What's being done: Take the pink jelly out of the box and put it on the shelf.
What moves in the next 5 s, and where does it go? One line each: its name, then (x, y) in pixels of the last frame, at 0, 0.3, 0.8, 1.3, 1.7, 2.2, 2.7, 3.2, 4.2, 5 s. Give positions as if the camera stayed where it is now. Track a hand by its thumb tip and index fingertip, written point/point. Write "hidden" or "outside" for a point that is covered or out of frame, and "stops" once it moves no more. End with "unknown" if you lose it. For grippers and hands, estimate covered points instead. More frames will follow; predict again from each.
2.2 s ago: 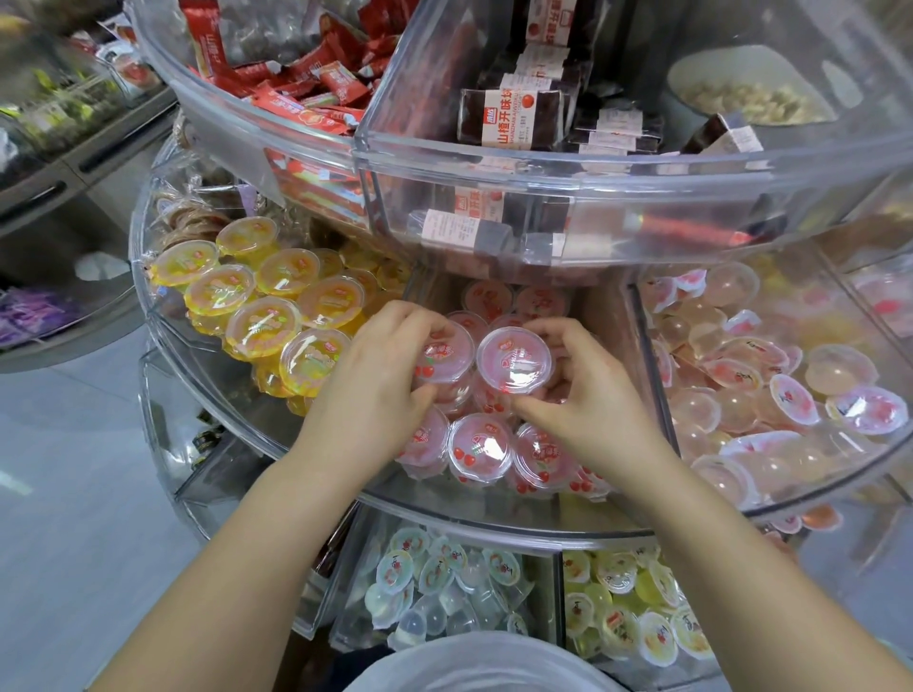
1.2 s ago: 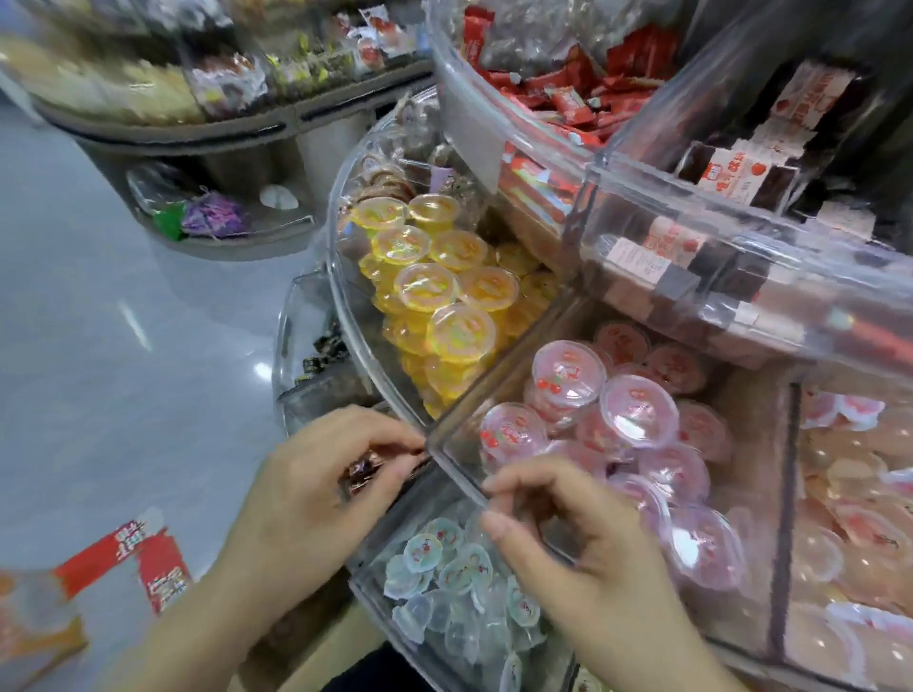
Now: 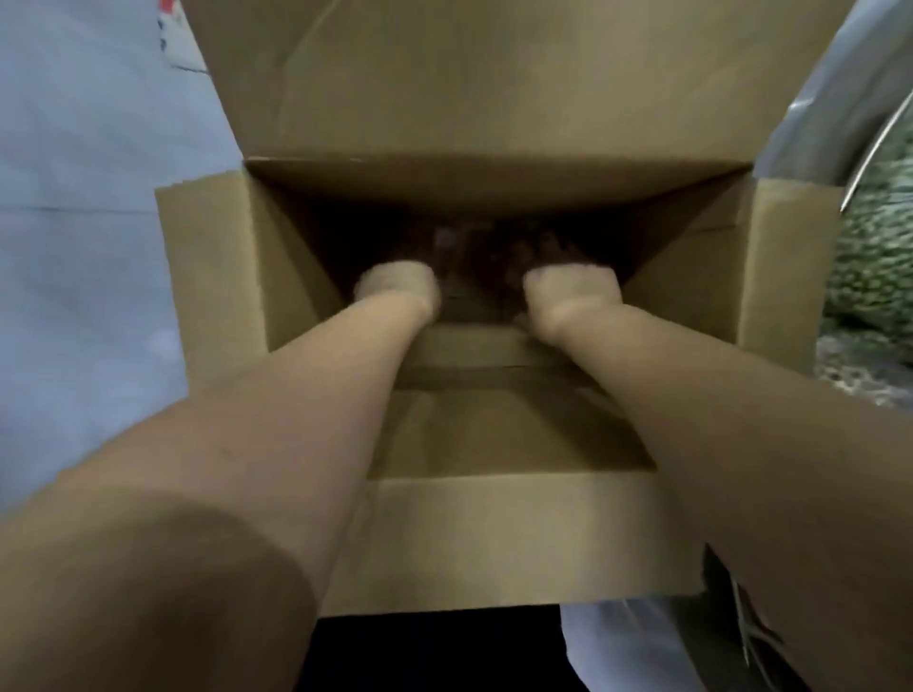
left hand: (439, 267)/(414, 252) (426, 249)/(403, 232) unknown
right hand: (516, 288)/(520, 237) (501, 305)/(523, 257) unknown

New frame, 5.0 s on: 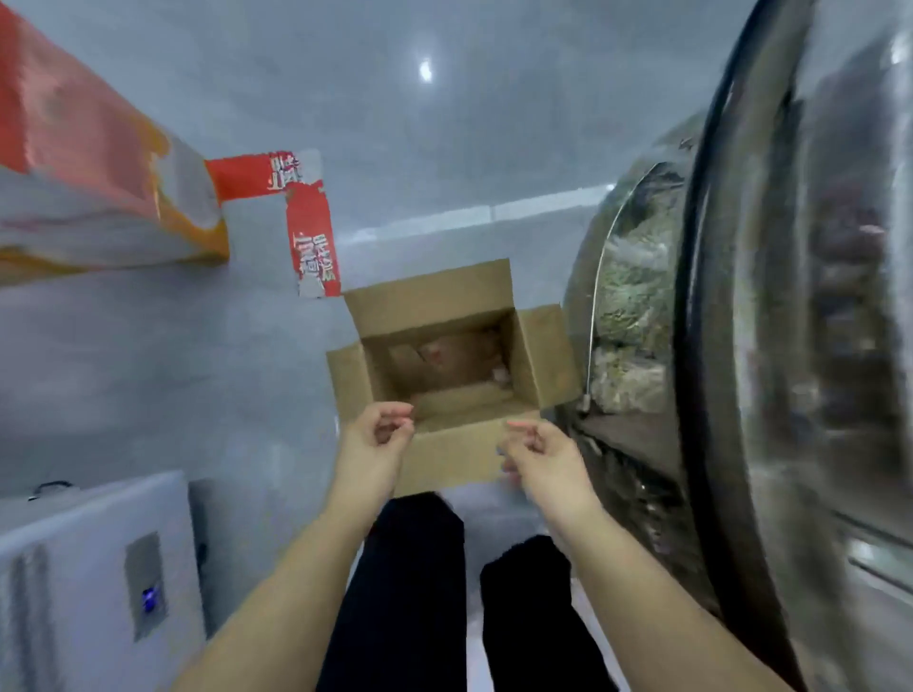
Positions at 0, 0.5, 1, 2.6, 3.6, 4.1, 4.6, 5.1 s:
left hand: (408, 423)/(415, 412) (441, 357)/(431, 358) (445, 359)/(436, 356) unknown
right hand: (504, 446)/(498, 432) (471, 375)/(490, 365) (482, 401)/(479, 395) unknown

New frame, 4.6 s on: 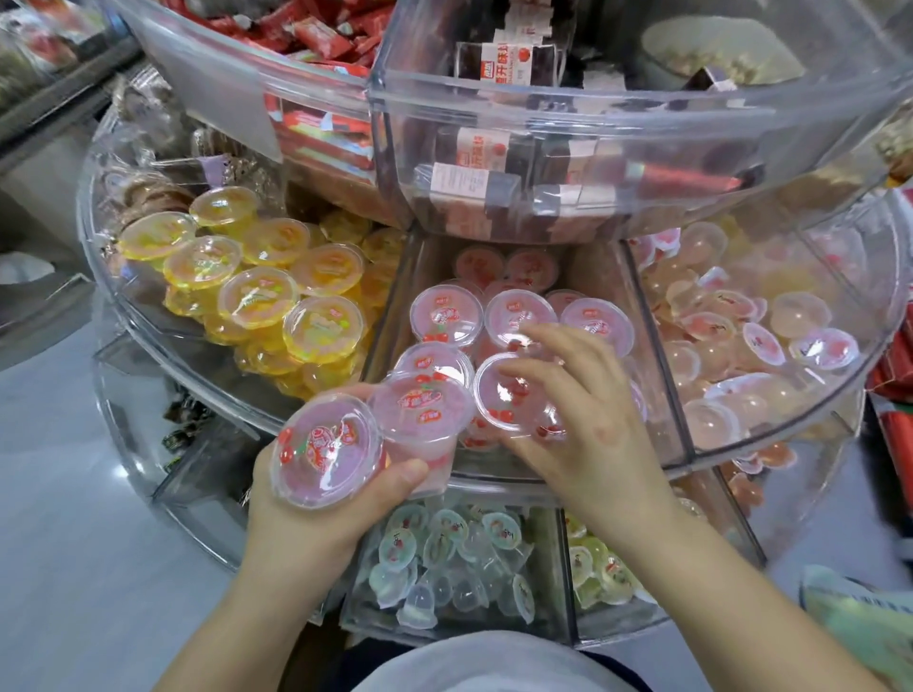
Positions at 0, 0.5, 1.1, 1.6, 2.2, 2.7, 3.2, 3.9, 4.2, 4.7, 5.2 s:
pink jelly cup: (422, 421) (430, 433) (464, 446) (627, 464) (651, 434) (662, 384) (578, 390) stops
pink jelly cup: (327, 452) (335, 462) (372, 479) (522, 495) (567, 487) (483, 430) (504, 444) (509, 448) (611, 451) (779, 464) (697, 373)
left hand: (433, 498)/(376, 397) (429, 487)/(404, 404) (470, 499)/(430, 413) (607, 538)/(573, 444) (633, 509)/(610, 417) (560, 456)/(517, 393) (578, 467)/(534, 395) (585, 477)/(536, 410) (659, 508)/(617, 386) (748, 526)/(728, 373) (592, 415)/(602, 392)
right hand: (496, 422)/(507, 368) (524, 413)/(522, 385) (506, 463)/(524, 388) (600, 521)/(603, 384) (638, 493)/(644, 385) (630, 416)/(645, 359) (579, 423)/(573, 371) (575, 440)/(590, 362) (660, 513)/(618, 375) (713, 486)/(713, 396) (656, 412)/(666, 346)

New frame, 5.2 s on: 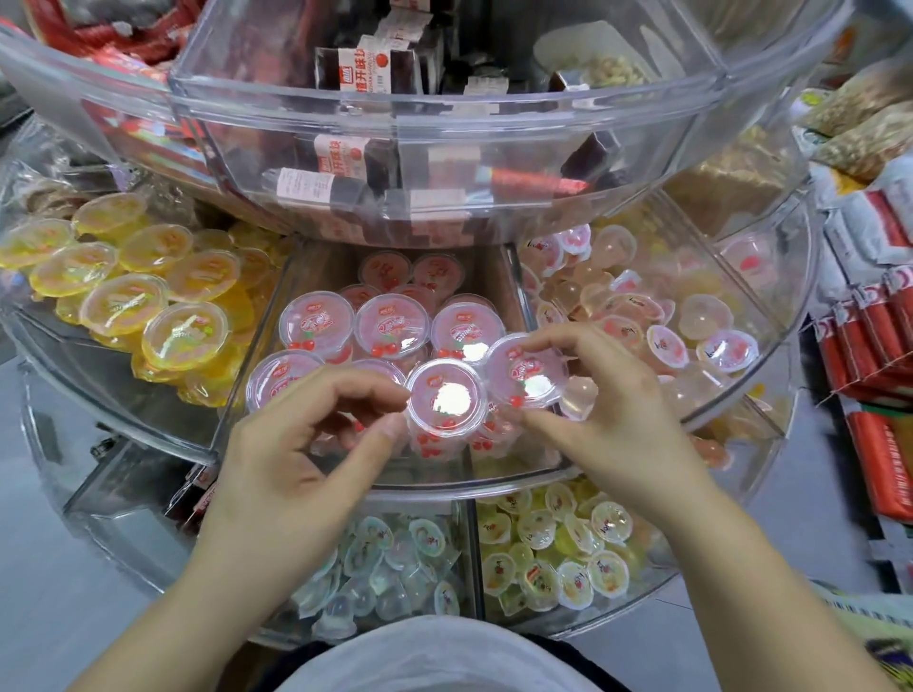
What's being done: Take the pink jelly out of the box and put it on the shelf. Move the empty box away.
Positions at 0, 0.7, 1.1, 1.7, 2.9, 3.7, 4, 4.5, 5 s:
pink jelly cup: (524, 375) (520, 379) (518, 382) (431, 459) hidden hidden hidden hidden hidden
open brown cardboard box: (149, 650) (149, 650) (149, 650) (149, 650) (263, 679) outside outside outside (5, 92)
left hand: (402, 419)/(412, 396) (394, 405)/(410, 383) (381, 400)/(400, 378) (55, 660)/(12, 657) outside outside outside outside outside
right hand: (502, 415)/(513, 349) (516, 421)/(516, 362) (497, 436)/(519, 358) (262, 606)/(229, 588) (291, 615)/(283, 611) outside outside outside (44, 85)/(52, 76)

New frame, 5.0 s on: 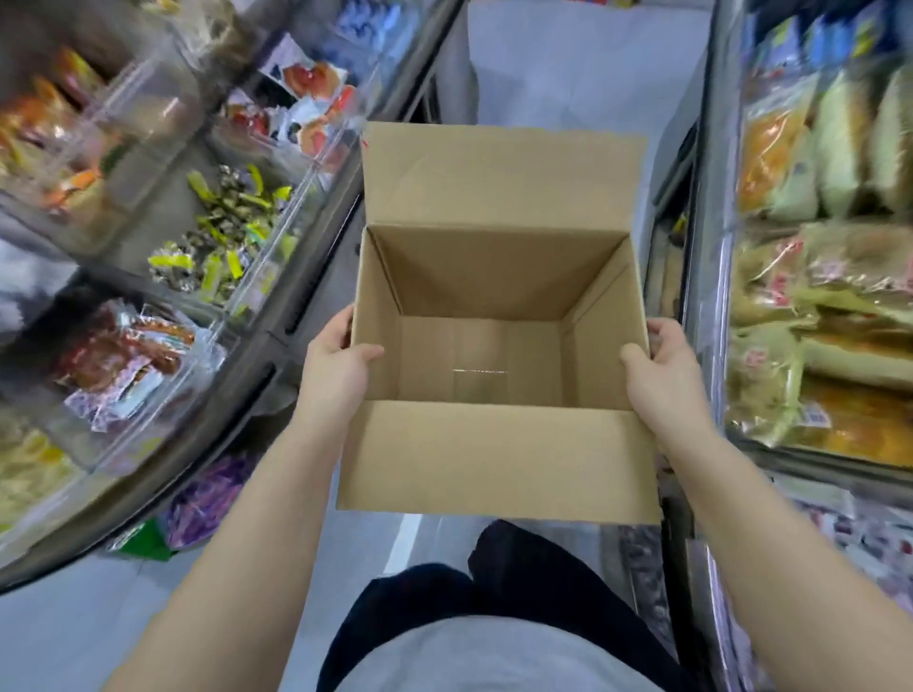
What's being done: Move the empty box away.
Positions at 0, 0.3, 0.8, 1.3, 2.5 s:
open brown cardboard box: (499, 325) (512, 147) outside outside outside
left hand: (377, 356)/(390, 306) (417, 178)/(416, 142) outside outside outside
right hand: (626, 348)/(628, 324) (619, 170)/(617, 151) outside outside outside

